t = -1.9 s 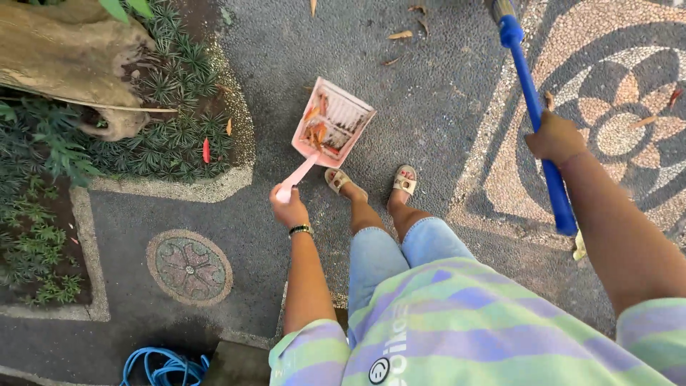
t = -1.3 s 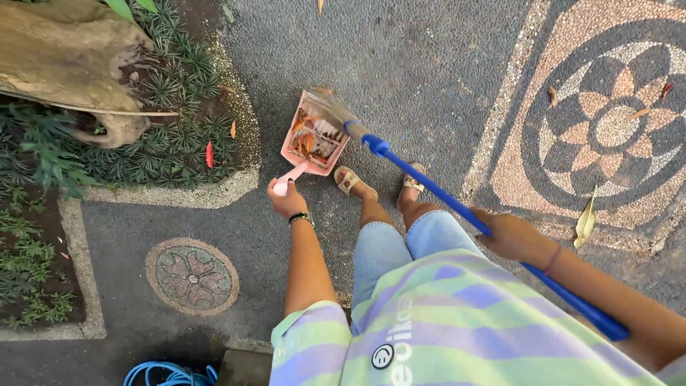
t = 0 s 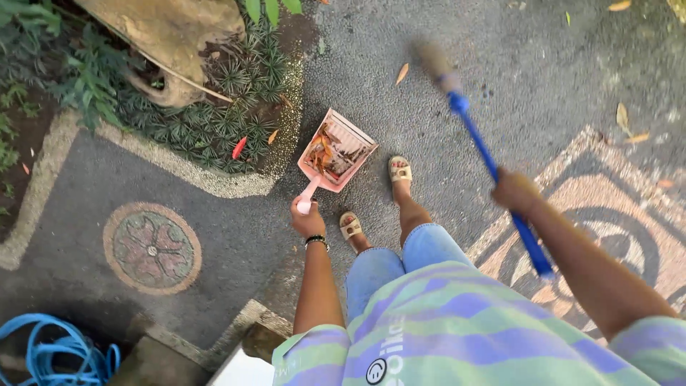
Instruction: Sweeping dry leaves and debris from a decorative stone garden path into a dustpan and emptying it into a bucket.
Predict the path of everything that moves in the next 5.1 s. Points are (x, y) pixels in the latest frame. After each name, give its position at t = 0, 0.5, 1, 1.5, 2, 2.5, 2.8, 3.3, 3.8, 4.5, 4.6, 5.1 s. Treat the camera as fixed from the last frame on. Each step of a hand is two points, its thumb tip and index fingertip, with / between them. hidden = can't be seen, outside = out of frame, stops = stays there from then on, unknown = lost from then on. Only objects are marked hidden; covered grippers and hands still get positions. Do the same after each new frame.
pink long-handled dustpan: (334, 153) (340, 140) (288, 169) (255, 202) (227, 210) (223, 210) (224, 212) (254, 187) (308, 113) (317, 85) (315, 77) (305, 29)
blue-handled straw broom: (482, 150) (487, 139) (411, 93) (362, 197) (308, 184) (299, 178) (322, 217) (392, 166) (498, 21) (462, 64) (469, 28) outside
left hand: (315, 202)/(300, 198) (319, 188)/(304, 186) (279, 239)/(266, 244) (249, 246)/(237, 253) (241, 258)/(231, 265) (241, 254)/(227, 264) (243, 254)/(229, 263) (256, 247)/(241, 246) (280, 172)/(265, 172) (281, 129)/(267, 128) (280, 124)/(264, 124) (278, 95)/(261, 95)
right hand: (498, 190)/(501, 179) (523, 177)/(514, 153) (443, 128)/(443, 105) (396, 218)/(382, 194) (347, 211)/(333, 181) (338, 211)/(327, 178) (360, 236)/(345, 212) (415, 203)/(415, 178) (499, 60)/(509, 54) (503, 91)/(486, 69) (506, 58)/(494, 37) outside

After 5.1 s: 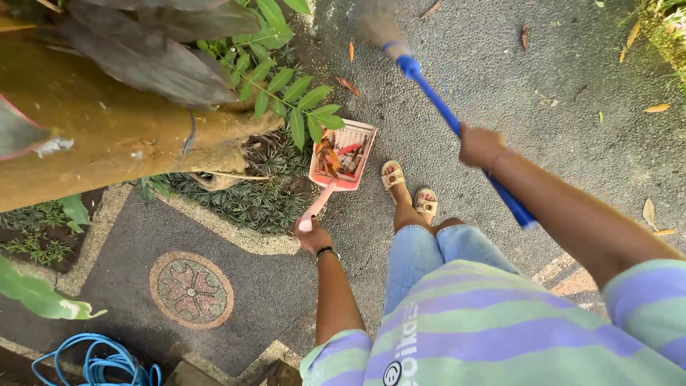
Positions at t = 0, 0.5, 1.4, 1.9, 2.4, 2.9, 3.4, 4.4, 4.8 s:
pink long-handled dustpan: (340, 158) (335, 155) (384, 119) (495, 49) (548, 19) (537, 17) (541, 16) (555, 54) (556, 68)
blue-handled straw broom: (445, 114) (460, 203) (557, 166) outside (638, 156) (683, 82) (639, 160) (578, 200) (580, 187)
left hand: (313, 219)/(298, 217) (315, 213)/(297, 214) (340, 170)/(325, 163) (441, 89)/(430, 74) (491, 49)/(482, 32) (485, 50)/(470, 36) (487, 43)/(474, 28) (508, 48)/(513, 17) (543, 39)/(545, 16)
right hand: (467, 148)/(465, 127) (496, 242)/(485, 211) (557, 208)/(565, 194) (667, 160)/(672, 168) (660, 204)/(656, 179) (678, 130)/(685, 117) (654, 208)/(652, 190) (562, 235)/(563, 225) (554, 203)/(577, 196)

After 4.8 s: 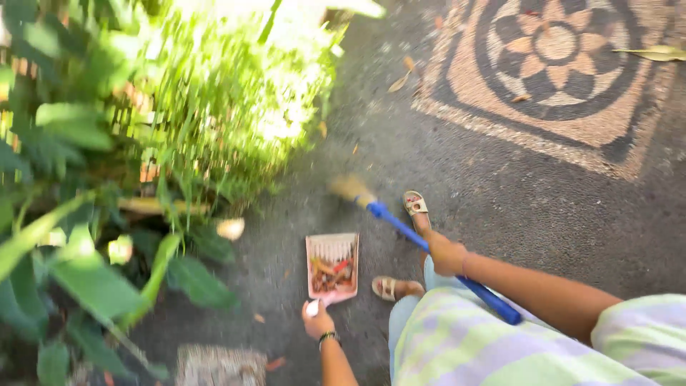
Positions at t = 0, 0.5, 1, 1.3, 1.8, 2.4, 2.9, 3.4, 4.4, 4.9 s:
pink long-handled dustpan: (332, 270) (346, 202) (364, 149) (360, 143) (338, 152) (320, 158) (323, 153) (327, 154) (495, 80) (513, 76)
blue-handled straw broom: (416, 239) (469, 177) (497, 112) (471, 156) (479, 71) (414, 155) (405, 123) (436, 158) (649, 143) (611, 153)
left hand: (320, 298)/(306, 300) (319, 240)/(304, 239) (334, 194)/(319, 192) (334, 176)/(320, 176) (305, 195)/(291, 197) (294, 192)/(280, 195) (297, 192)/(284, 191) (296, 176)/(283, 180) (449, 91)/(439, 81) (477, 89)/(463, 81)
right hand: (437, 259)/(423, 236) (489, 199)/(490, 201) (513, 138)/(514, 138) (510, 174)/(502, 167) (497, 103)/(501, 97) (448, 173)/(441, 165) (428, 151)/(431, 142) (458, 182)/(453, 175) (638, 167)/(640, 172) (638, 181)/(629, 172)

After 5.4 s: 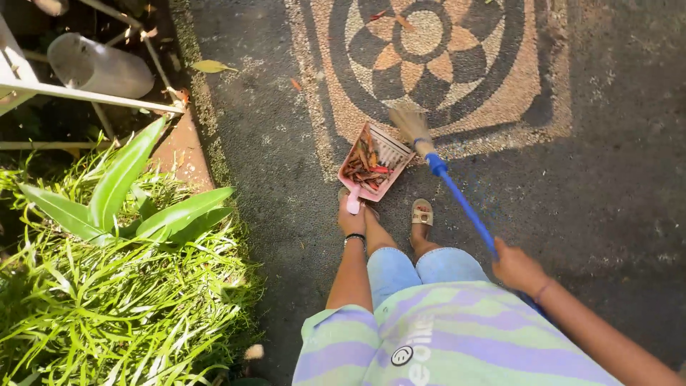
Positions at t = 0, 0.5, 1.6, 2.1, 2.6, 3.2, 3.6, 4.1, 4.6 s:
pink long-handled dustpan: (373, 164) (325, 159) (270, 103) (270, 102) (258, 92) (187, 88) (180, 81) (181, 49) outside
blue-handled straw broom: (472, 217) (437, 162) (403, 71) (379, 87) (368, 6) outside (255, 63) (264, 35) (402, 25)
left hand: (364, 204)/(345, 192) (290, 195)/(280, 191) (252, 148)/(238, 148) (258, 145)/(242, 147) (229, 144)/(215, 148) (173, 147)/(161, 153) (169, 125)/(161, 133) (155, 101)/(144, 104) outside
right hand: (495, 261)/(496, 242) (454, 207)/(454, 190) (436, 95)/(435, 76) (410, 103)/(402, 87) (397, 29)/(396, 10) outside (287, 69)/(278, 57) (293, 63)/(295, 39) (398, 61)/(400, 67)

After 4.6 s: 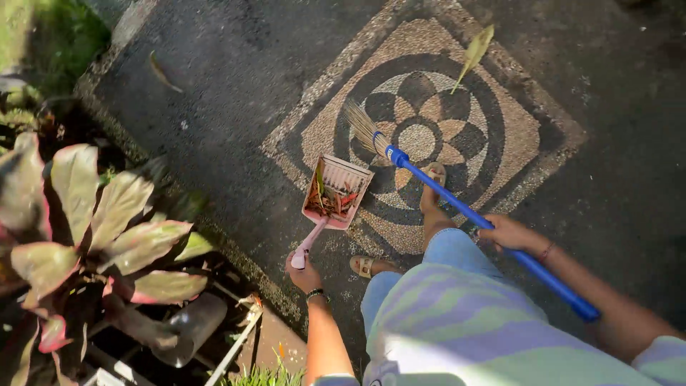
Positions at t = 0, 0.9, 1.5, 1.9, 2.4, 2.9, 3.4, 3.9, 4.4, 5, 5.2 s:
pink long-handled dustpan: (336, 195) (435, 42) (449, 5) outside outside outside outside outside outside outside outside
blue-handled straw broom: (452, 200) (628, 133) (544, 92) outside outside (607, 4) outside outside outside outside outside
left hand: (304, 251)/(292, 249) (386, 67)/(373, 59) (404, 21)/(395, 11) outside outside outside outside/(356, 7) outside outside outside outside
right hand: (476, 234)/(476, 232) (612, 164)/(615, 172) (569, 128)/(569, 128) outside outside (660, 20)/(654, 22) outside outside outside outside outside

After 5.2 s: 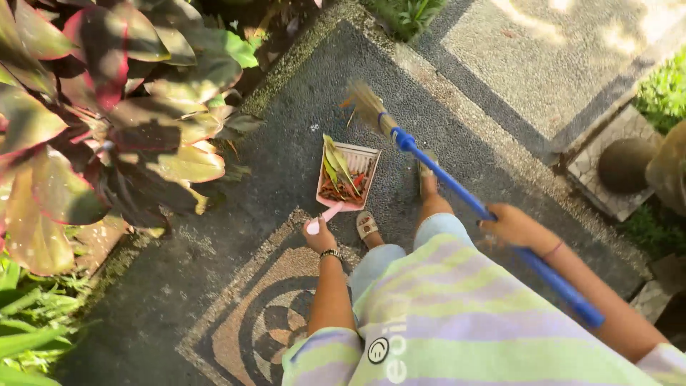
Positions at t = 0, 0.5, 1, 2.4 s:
pink long-handled dustpan: (346, 178) (365, 82) (367, 54) (335, 172)
blue-handled straw broom: (452, 186) outside outside (457, 101)
left hand: (318, 217)/(307, 220) (357, 120)/(345, 134) (367, 87)/(355, 104) (346, 234)/(342, 241)
right hand: (482, 226)/(484, 220) outside outside (511, 91)/(498, 85)

